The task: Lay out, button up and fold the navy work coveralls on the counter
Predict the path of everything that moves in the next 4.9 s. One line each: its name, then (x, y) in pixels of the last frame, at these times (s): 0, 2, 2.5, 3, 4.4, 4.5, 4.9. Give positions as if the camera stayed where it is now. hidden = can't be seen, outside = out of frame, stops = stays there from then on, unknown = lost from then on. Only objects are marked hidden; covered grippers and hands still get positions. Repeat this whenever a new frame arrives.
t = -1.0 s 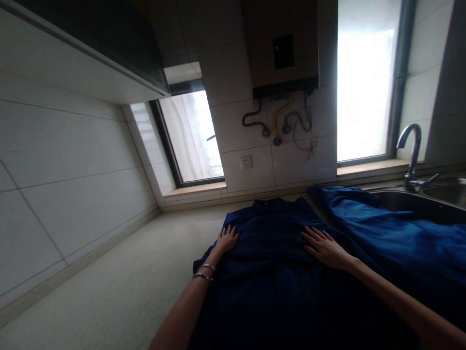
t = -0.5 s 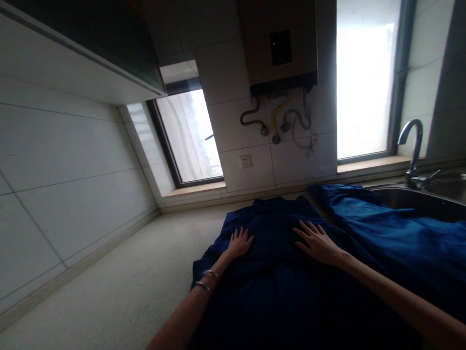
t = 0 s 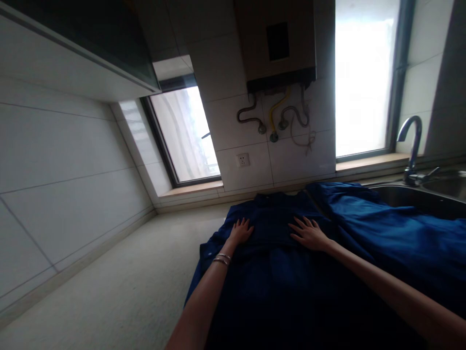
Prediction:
navy work coverall jacket: (273, 269) hidden (271, 256) (275, 257) (269, 272) (272, 270) (272, 263)

